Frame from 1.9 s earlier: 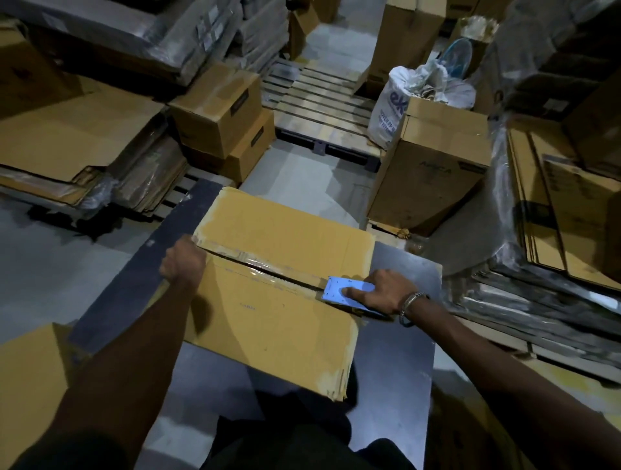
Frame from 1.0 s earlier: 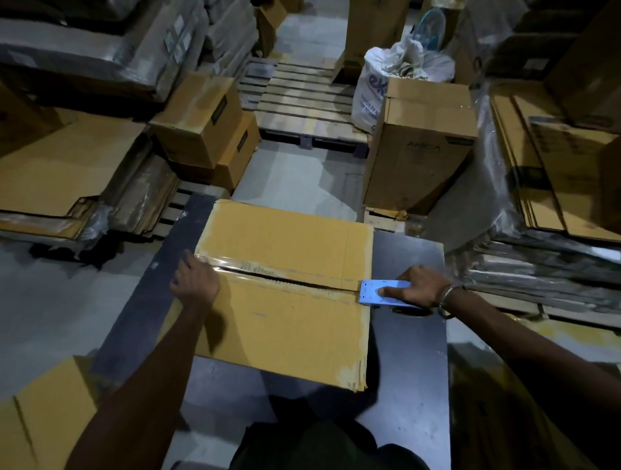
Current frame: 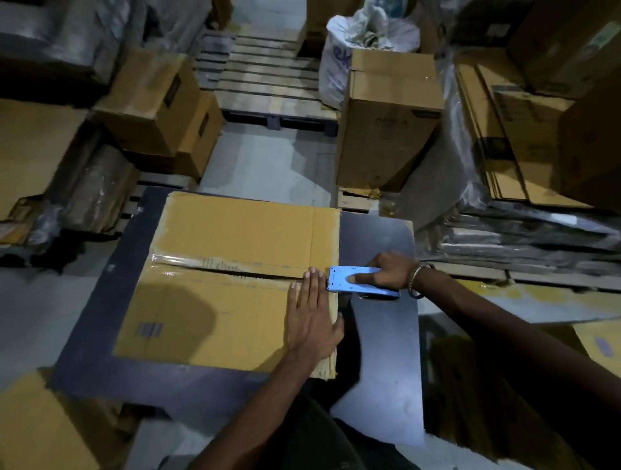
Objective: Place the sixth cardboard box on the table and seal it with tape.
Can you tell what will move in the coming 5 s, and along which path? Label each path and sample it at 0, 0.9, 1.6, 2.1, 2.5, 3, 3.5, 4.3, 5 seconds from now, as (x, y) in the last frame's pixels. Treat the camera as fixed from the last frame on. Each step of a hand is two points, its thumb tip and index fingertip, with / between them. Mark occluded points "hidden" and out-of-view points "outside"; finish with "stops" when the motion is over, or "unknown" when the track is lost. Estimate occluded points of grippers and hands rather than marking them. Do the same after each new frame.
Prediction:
yellow-brown cardboard box: (239, 276) (254, 282) (253, 279) (252, 280) (250, 278) (248, 276) (252, 277) (249, 275) (242, 275)
blue tape dispenser: (359, 281) (376, 293) (363, 308) (389, 305) (378, 310) (381, 319) stops
left hand: (339, 314)/(318, 275) (342, 313)/(322, 276) (340, 314)/(323, 276) (341, 312)/(321, 275) (341, 311)/(321, 273) (325, 311)/(321, 277) (322, 313)/(322, 278) (318, 305)/(320, 282) (319, 301)/(316, 278)
right hand: (347, 274)/(375, 286) (373, 288)/(398, 296) (358, 294)/(373, 305) (387, 309)/(397, 321) (368, 323)/(378, 330) (334, 278)/(317, 284) (337, 267)/(331, 267) (362, 282)/(335, 290) (339, 267)/(332, 276)

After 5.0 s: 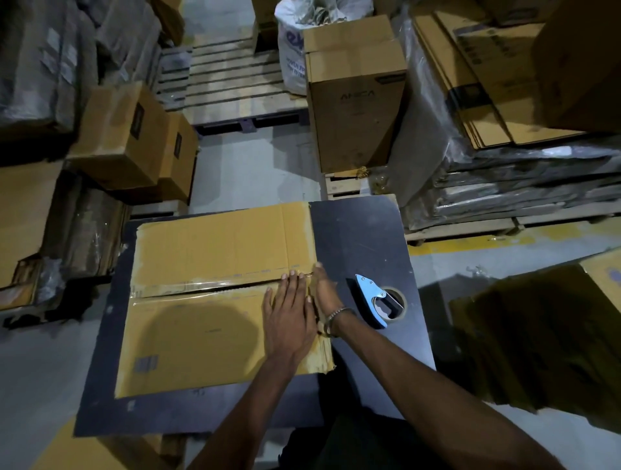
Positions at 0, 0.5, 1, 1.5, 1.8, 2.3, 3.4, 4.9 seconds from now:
yellow-brown cardboard box: (223, 291) (221, 289) (216, 292) (214, 293) (211, 290) (222, 294) (228, 298) (192, 302)
blue tape dispenser: (378, 300) (378, 300) (378, 300) (378, 300) (378, 300) (378, 300) (387, 289) (101, 391)
left hand: (306, 300)/(300, 277) (307, 309)/(304, 276) (261, 307)/(254, 280) (162, 288)/(127, 286) (140, 301)/(132, 314) (173, 359)/(149, 368) (228, 353)/(216, 335) (64, 375)/(85, 372)
right hand: (318, 261)/(318, 270) (320, 268)/(320, 268) (279, 274)/(322, 258) (277, 275)/(319, 259) (268, 263)/(310, 238) (250, 233)/(271, 200) (381, 314)/(386, 305) (86, 409)/(96, 392)

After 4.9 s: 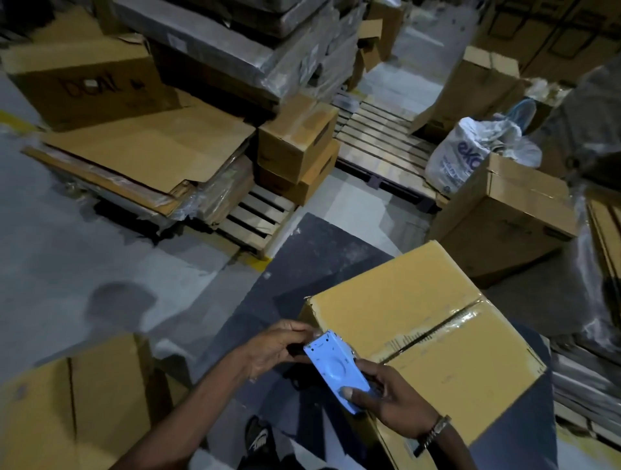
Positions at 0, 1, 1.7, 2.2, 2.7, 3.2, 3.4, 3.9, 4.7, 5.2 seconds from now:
yellow-brown cardboard box: (422, 341) (422, 341) (419, 337) (422, 339) (430, 342) (428, 343) (425, 343) (427, 347) (433, 355) (433, 352)
blue tape dispenser: (340, 370) (328, 331) (329, 324) (326, 332) (332, 343) (349, 380) (356, 391) (377, 426) (389, 447) (388, 446)
left hand: (323, 336)/(326, 342) (311, 294)/(308, 300) (317, 293)/(314, 295) (312, 291)/(309, 299) (315, 293)/(311, 296) (314, 292)/(308, 293) (315, 293)/(308, 293) (316, 293)/(309, 292) (313, 299)/(307, 300) (379, 349)/(350, 320)
right hand: (343, 383)/(335, 368) (330, 320)/(328, 337) (325, 297)/(342, 326) (326, 313)/(345, 330) (332, 326)/(351, 351) (349, 362)/(377, 389) (358, 373)/(385, 404) (382, 408)/(410, 450) (395, 428)/(412, 455) (396, 426)/(412, 450)

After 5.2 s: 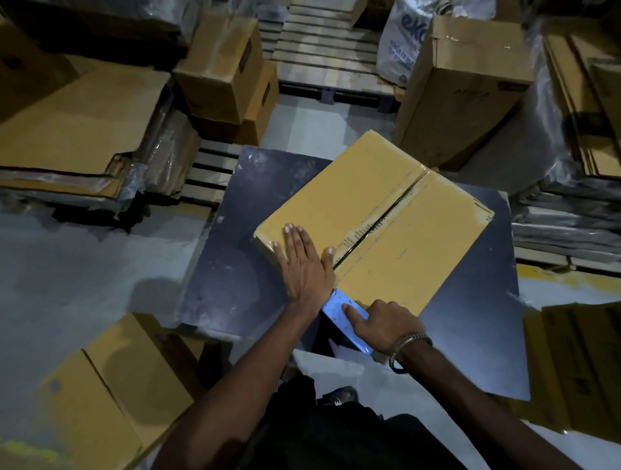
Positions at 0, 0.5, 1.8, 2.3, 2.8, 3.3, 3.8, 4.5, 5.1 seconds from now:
yellow-brown cardboard box: (374, 233) (377, 229) (377, 233) (386, 231) stops
blue tape dispenser: (347, 322) (351, 326) (402, 369) (404, 371) (404, 374) (430, 395) (437, 402) (409, 380) (468, 373)
left hand: (327, 247)/(297, 231) (325, 246)/(296, 228) (329, 248)/(297, 227) (383, 285)/(355, 257) (383, 285)/(361, 255) stops
right hand: (347, 303)/(370, 319) (351, 315)/(375, 335) (405, 357)/(440, 388) (405, 357)/(435, 386) (407, 361)/(440, 393) (435, 386)/(458, 409) (439, 394)/(466, 425) (411, 367)/(433, 401) (467, 375)/(483, 392)

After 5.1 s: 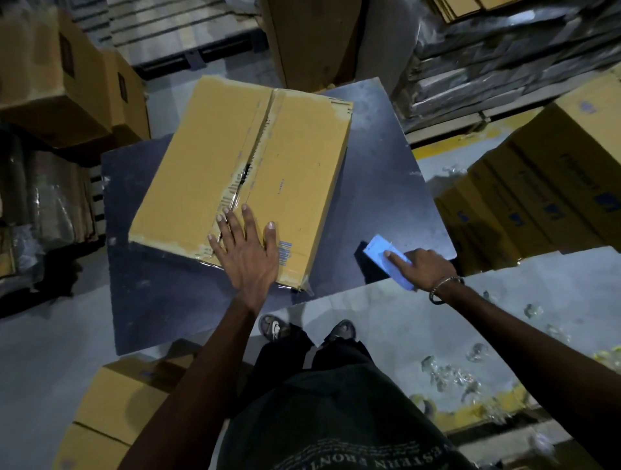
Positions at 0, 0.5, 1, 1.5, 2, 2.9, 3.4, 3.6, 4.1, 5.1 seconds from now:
yellow-brown cardboard box: (248, 176) (249, 177) (243, 177) (233, 182) (224, 182) (225, 184) (233, 181) (228, 182) stops
blue tape dispenser: (390, 262) (396, 225) stops
left hand: (268, 225)/(240, 209) (272, 228)/(243, 208) (270, 269)/(270, 224) (267, 268)/(270, 222) (260, 269)/(266, 222) (260, 282)/(266, 222) (260, 288)/(266, 222) (262, 287)/(267, 222) (264, 283)/(262, 230) (176, 229)/(146, 253)
right hand: (388, 264)/(407, 271) (388, 233)/(402, 233) (335, 268)/(328, 270) (332, 292)/(330, 285) (291, 296)/(284, 280) (271, 285)/(313, 235) (263, 300)/(307, 253) (270, 283)/(323, 233) (262, 286)/(303, 247) (254, 228)/(268, 209)

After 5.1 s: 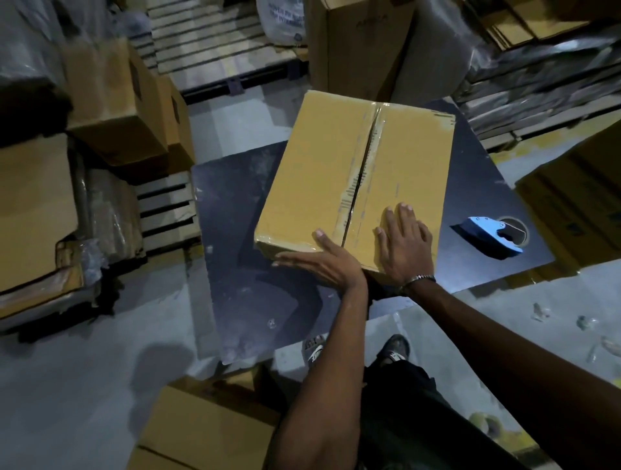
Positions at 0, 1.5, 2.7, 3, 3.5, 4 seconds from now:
yellow-brown cardboard box: (361, 182) (358, 182) (316, 188) (323, 188) (328, 186) (329, 188)
left hand: (314, 229)/(278, 254) (263, 211)/(263, 217) (256, 200)/(238, 183) (306, 209)/(300, 192) (422, 162)/(411, 140) (418, 151)/(404, 124)
right hand: (384, 230)/(392, 212) (481, 253)/(435, 253) (328, 263)/(361, 231) (359, 261)/(366, 236) (495, 245)/(508, 237) (486, 231)/(491, 231)

